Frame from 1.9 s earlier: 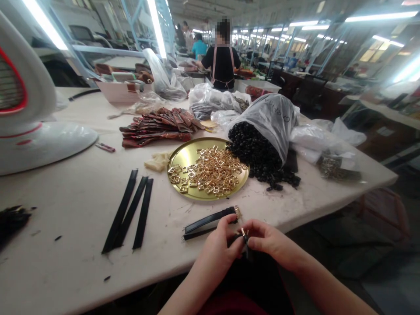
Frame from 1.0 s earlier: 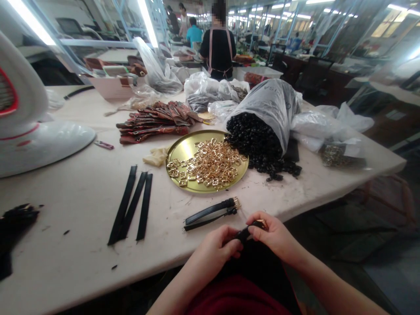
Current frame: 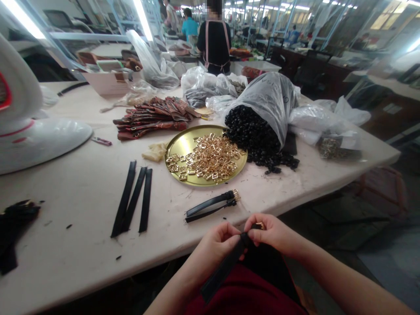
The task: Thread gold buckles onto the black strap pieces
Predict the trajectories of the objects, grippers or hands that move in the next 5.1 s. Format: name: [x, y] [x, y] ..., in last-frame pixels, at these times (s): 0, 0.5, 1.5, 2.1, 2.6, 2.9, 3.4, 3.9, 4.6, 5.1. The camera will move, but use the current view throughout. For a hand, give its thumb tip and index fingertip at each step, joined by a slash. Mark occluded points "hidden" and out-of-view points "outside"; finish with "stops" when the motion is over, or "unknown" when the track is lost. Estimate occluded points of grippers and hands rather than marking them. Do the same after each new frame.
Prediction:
black strap with gold buckle: [227, 264] [221, 232] [218, 233] [213, 245] [215, 272] [225, 270] [227, 200] [209, 195] [205, 195] [205, 195]
black strap piece: [146, 199] [146, 199] [146, 199] [146, 199] [146, 199] [146, 199] [146, 199] [146, 202] [225, 226] [237, 233]
left hand: [243, 235]/[240, 240] [243, 225]/[243, 224] [241, 238]/[237, 226] [234, 239]/[237, 230] [246, 245]/[236, 249] [237, 239]/[241, 247] [226, 199]/[227, 200] [155, 186]/[149, 191] [208, 239]/[213, 229] [250, 214]/[257, 216]
right hand: [249, 234]/[246, 233] [245, 219]/[244, 218] [250, 223]/[245, 222] [247, 226]/[245, 225] [251, 244]/[250, 241] [247, 236]/[246, 235] [231, 195]/[229, 195] [231, 190]/[228, 184] [268, 203]/[262, 203] [266, 180]/[263, 177]

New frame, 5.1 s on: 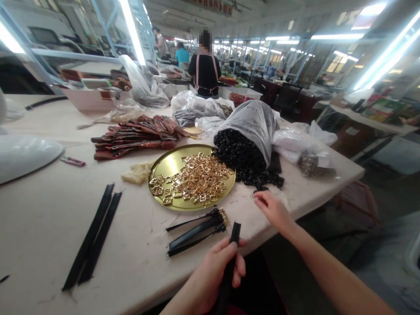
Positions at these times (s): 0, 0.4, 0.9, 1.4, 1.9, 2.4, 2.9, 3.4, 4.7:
black strap piece: [228, 267] [231, 250] [229, 261] [237, 269] [230, 262] [224, 239] [223, 234] [218, 218] [206, 220]
small black keeper loop: hidden [255, 191] [249, 213] [248, 248] [238, 246] [229, 230] [227, 227] [214, 210] hidden
left hand: [241, 242]/[248, 243] [237, 237]/[245, 228] [236, 232]/[244, 237] [242, 268]/[247, 278] [231, 268]/[235, 282] [227, 241]/[231, 250] [224, 238]/[227, 245] [216, 221]/[212, 211] [210, 219]/[210, 231]
right hand: [256, 202]/[252, 199] [255, 194]/[253, 193] [253, 214]/[252, 214] [252, 255]/[250, 248] [242, 253]/[234, 234] [237, 230]/[237, 234] [231, 226]/[229, 220] [218, 222]/[216, 220] [224, 176]/[224, 177]

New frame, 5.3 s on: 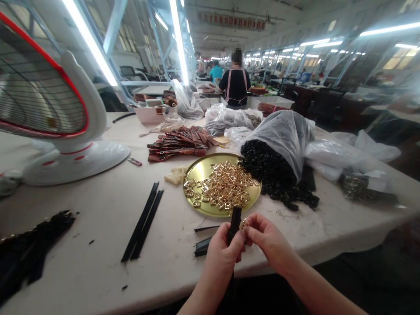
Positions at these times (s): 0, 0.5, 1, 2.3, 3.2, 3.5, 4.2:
black strap piece: [234, 229] [241, 247] [241, 245] [242, 254] [252, 254] [253, 257] [255, 261]
gold buckle: [243, 224] [256, 259] [252, 255] [255, 243] [249, 250] [256, 256] [257, 262]
left hand: [246, 230]/[241, 233] [255, 255]/[250, 260] [255, 249]/[248, 256] [246, 261]/[251, 263] [254, 254]/[252, 261] [256, 257]/[254, 267] [258, 265]/[258, 272]
right hand: [244, 229]/[248, 230] [258, 269]/[257, 258] [255, 266]/[251, 258] [258, 245]/[252, 240] [254, 249]/[253, 252] [256, 247]/[256, 254] [258, 252]/[259, 261]

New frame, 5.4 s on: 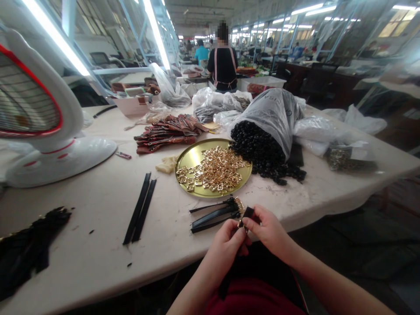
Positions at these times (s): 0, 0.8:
black strap piece: [241, 229] [237, 221]
gold buckle: [243, 225] [235, 218]
left hand: [249, 228]/[246, 233] [241, 221]/[237, 231]
right hand: [243, 219]/[245, 223] [241, 227]/[242, 227]

